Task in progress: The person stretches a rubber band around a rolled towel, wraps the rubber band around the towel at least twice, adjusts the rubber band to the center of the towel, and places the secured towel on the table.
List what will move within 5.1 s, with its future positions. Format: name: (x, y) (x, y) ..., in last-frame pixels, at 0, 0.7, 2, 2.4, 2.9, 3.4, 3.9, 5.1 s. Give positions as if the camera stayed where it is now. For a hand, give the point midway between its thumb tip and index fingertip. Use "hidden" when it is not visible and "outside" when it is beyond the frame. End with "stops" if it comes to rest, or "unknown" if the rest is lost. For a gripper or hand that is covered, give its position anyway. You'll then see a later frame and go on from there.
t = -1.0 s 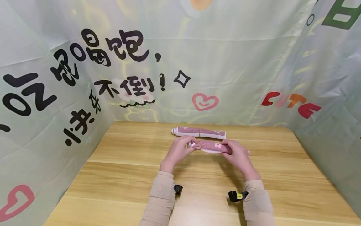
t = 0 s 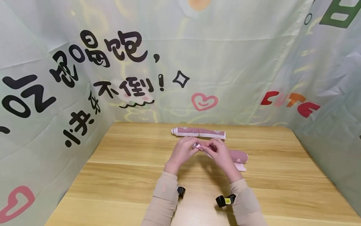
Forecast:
rolled pink towel: (215, 151) (221, 154) (214, 152) (214, 153) (207, 150) (211, 152) (211, 150) (211, 148)
left hand: (204, 147) (210, 149) (202, 140) (201, 140) (193, 137) (198, 140) (199, 143) (201, 142)
right hand: (208, 149) (212, 150) (205, 150) (204, 153) (208, 156) (210, 150) (210, 152) (216, 149)

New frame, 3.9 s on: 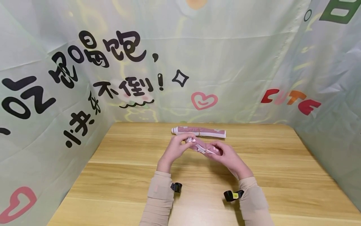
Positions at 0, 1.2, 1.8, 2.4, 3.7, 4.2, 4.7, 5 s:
rolled pink towel: (211, 149) (211, 147) (212, 149) (214, 150) (211, 148) (206, 145) (203, 145) (203, 145)
right hand: (210, 151) (216, 147) (208, 147) (208, 146) (216, 146) (207, 149) stops

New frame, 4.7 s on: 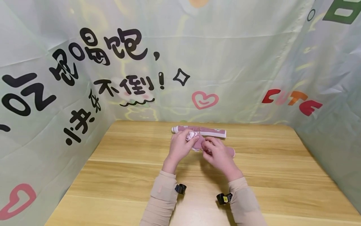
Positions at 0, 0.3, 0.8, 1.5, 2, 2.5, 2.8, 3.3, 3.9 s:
rolled pink towel: (204, 144) (203, 145) (205, 146) (209, 147) (211, 146) (210, 147) (210, 147) (207, 150) (207, 160)
right hand: (207, 150) (208, 150) (208, 150) (212, 148) (215, 148) (215, 147) (212, 147) (209, 141) (206, 149)

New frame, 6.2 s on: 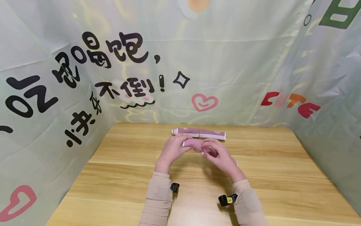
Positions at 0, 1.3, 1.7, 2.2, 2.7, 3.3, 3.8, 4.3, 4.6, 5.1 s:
thin rubber band: (202, 148) (206, 151) (208, 149) (210, 148) (209, 149) (204, 147) (200, 145) hidden hidden hidden
left hand: (196, 144) (197, 141) (197, 140) (207, 145) (206, 145) (202, 143) (201, 144) (203, 145) (204, 145) (199, 143)
right hand: (206, 151) (208, 151) (210, 150) (214, 148) (213, 150) (207, 152) (203, 150) (205, 151) (208, 153) (204, 148)

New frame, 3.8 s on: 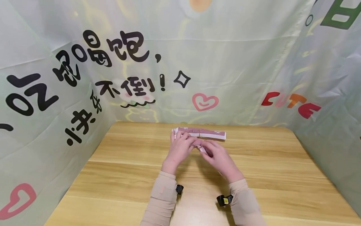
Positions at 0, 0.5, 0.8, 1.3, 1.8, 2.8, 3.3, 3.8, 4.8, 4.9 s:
right hand: (203, 150) (205, 150) (208, 153) (204, 148) (207, 156) (214, 147) (215, 147) (213, 147) (203, 150) (203, 150)

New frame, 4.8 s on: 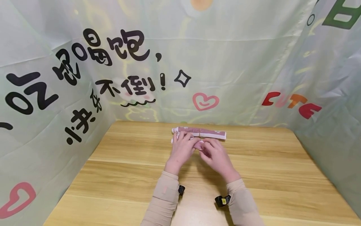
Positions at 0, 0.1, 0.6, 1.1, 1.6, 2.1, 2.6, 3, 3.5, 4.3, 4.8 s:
left hand: (202, 144) (202, 144) (203, 144) (201, 143) (199, 143) (201, 144) (200, 150) (201, 147) (196, 142) (191, 142) (189, 142)
right hand: (203, 150) (203, 150) (210, 151) (211, 147) (213, 147) (213, 148) (214, 147) (218, 148) (224, 146) stops

